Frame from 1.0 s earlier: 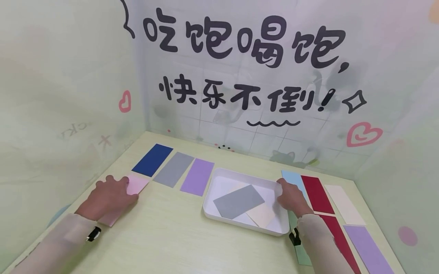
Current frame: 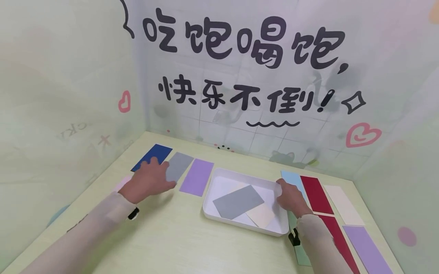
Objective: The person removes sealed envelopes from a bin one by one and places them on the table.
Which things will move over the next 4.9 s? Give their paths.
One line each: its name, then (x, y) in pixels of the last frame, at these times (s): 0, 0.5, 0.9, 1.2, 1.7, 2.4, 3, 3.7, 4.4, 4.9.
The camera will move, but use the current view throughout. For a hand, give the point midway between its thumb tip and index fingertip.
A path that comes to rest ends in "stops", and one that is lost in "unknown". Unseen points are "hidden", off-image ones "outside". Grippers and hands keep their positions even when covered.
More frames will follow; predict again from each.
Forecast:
gray envelope: (238, 202) (238, 202) (238, 202) (241, 201) (242, 201) (241, 201) (241, 197) (239, 189) (219, 183) (190, 185)
left hand: (164, 174) (200, 171) (218, 184) (230, 195) (234, 206) (232, 204) (232, 200) (227, 195) (213, 187) (185, 184)

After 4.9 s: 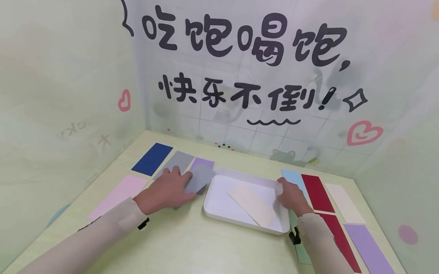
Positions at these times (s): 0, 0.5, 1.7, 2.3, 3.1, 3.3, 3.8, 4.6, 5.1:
gray envelope: (191, 184) (162, 206) (145, 206) stops
left hand: (186, 183) (157, 203) (173, 194) (239, 194) (250, 210) (250, 209) (250, 209) (250, 209) (248, 201)

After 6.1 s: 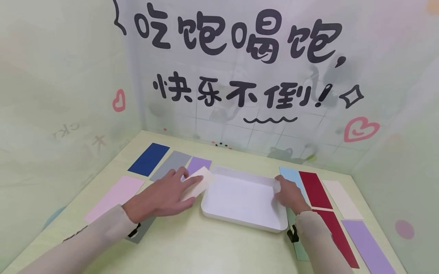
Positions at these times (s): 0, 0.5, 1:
cream envelope: (190, 189) (176, 218) (176, 220)
left hand: (193, 187) (178, 211) (178, 213)

